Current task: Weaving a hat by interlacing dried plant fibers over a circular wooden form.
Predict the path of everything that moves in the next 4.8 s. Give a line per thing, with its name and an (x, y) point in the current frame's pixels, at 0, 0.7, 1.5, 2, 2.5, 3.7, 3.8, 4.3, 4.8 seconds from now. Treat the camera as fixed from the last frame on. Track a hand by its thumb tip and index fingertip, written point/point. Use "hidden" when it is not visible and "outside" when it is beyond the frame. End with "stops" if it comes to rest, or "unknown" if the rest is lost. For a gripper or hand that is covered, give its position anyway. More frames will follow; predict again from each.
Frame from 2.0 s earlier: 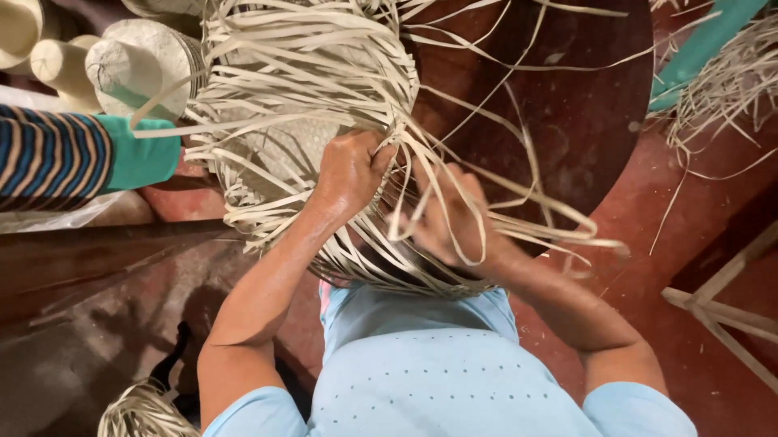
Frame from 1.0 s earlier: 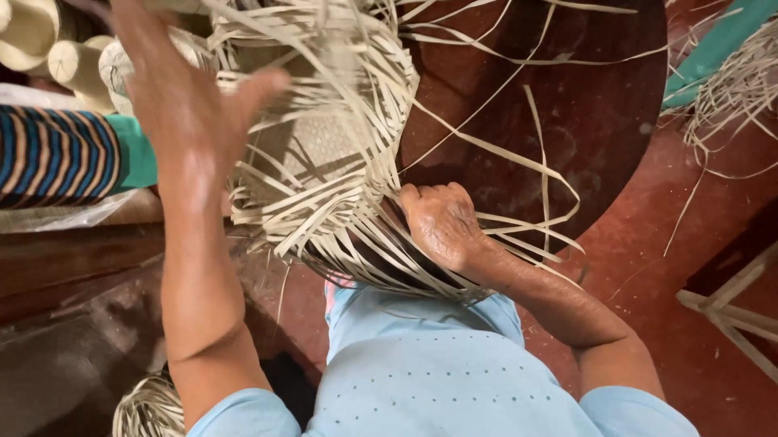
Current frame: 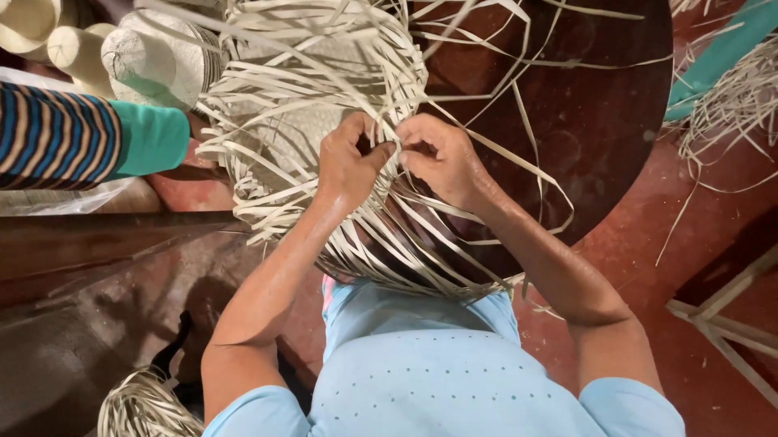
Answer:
left hand: (389, 145)/(377, 141) (400, 198)/(382, 136) unknown
right hand: (400, 156)/(393, 131) (406, 161)/(394, 158) (406, 151)/(395, 151) (378, 147)/(353, 69) (363, 116)/(361, 125) (380, 166)/(383, 169) (382, 167)/(387, 169) (364, 149)/(357, 138) (362, 136)/(352, 136)

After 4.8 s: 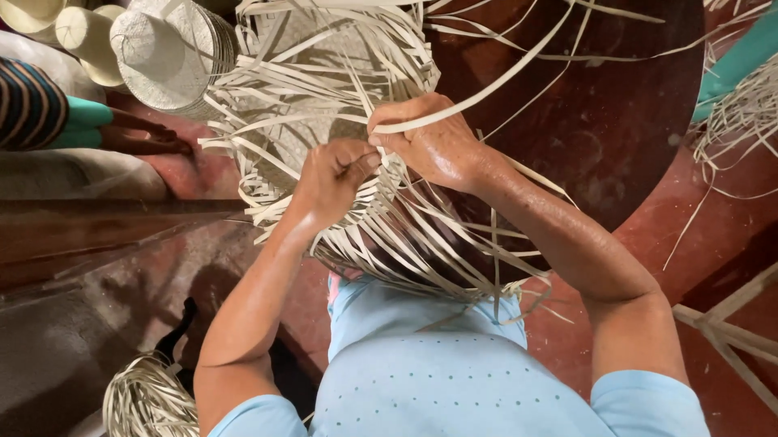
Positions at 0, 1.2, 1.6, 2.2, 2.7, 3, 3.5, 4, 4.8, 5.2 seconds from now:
left hand: (373, 168)/(379, 174) (383, 157)/(388, 158) (388, 166)/(380, 166) (386, 156)/(377, 175) (389, 151)/(383, 164) (392, 153)/(383, 165) (394, 163)/(386, 169) (383, 149)/(366, 180) (396, 151)/(389, 158) (392, 149)/(388, 153)
right hand: (374, 135)/(363, 134) (399, 191)/(395, 187) (408, 158)/(389, 146) (389, 142)/(391, 141) (410, 197)/(425, 194) (400, 188)/(419, 196) (420, 159)/(416, 162) (392, 133)/(385, 111) (421, 191)/(418, 185) (405, 175)/(410, 175)

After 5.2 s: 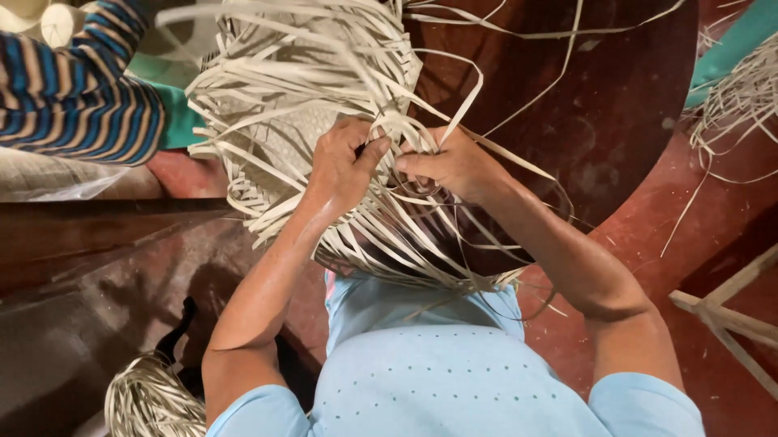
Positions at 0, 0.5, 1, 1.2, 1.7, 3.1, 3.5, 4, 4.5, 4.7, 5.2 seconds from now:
left hand: (383, 141)/(379, 145) (386, 143)/(368, 161) (387, 134)/(388, 143) (380, 140)/(372, 160) (396, 151)/(381, 159) unknown
right hand: (397, 167)/(402, 166) (399, 125)/(379, 119) (387, 121)/(404, 126) (396, 105)/(392, 103) (482, 146)/(496, 143) (425, 211)/(431, 219) (426, 206)/(421, 206) (524, 155)/(498, 140) (642, 140)/(651, 140) (461, 155)/(445, 130) (400, 175)/(394, 171)

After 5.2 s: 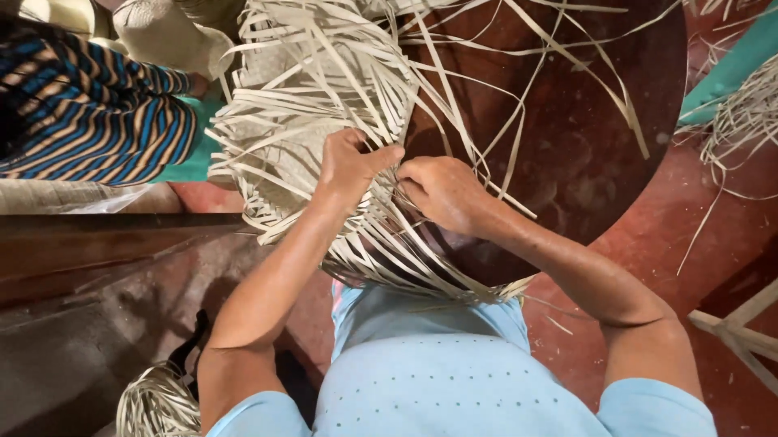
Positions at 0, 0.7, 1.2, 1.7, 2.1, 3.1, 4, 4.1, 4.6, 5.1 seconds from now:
left hand: (405, 145)/(363, 156) (376, 133)/(365, 154) (411, 194)/(419, 147) unknown
right hand: (403, 187)/(397, 184) (405, 160)/(404, 148) (410, 155)/(398, 148) (423, 152)/(420, 131) (390, 159)/(390, 167) (373, 156)/(366, 154) (381, 178)/(372, 175) (379, 190)/(374, 186) (396, 186)/(389, 183) (391, 188)/(392, 189)

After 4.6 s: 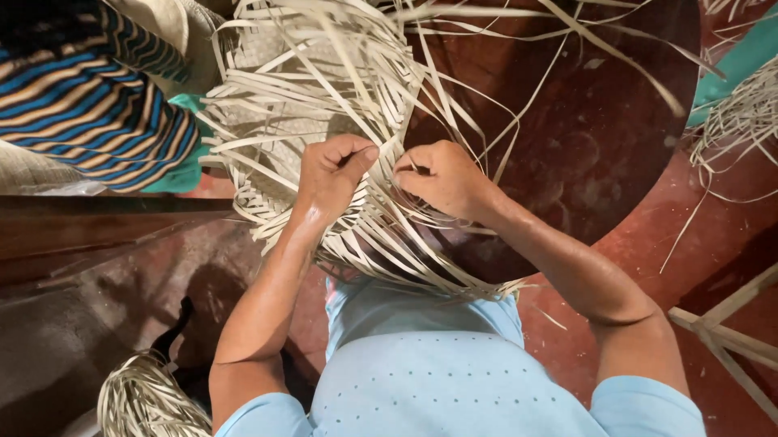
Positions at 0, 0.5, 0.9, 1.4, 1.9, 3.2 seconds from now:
left hand: (377, 149)/(381, 155) (378, 149)/(380, 152) (383, 158)/(373, 167) (378, 145)/(371, 163) (378, 141)/(373, 164) (391, 149)/(367, 171)
right hand: (399, 181)/(392, 178) (394, 182)/(395, 183) (397, 130)/(379, 125) (373, 140)/(361, 129) (397, 184)/(395, 184) (408, 127)/(391, 135)

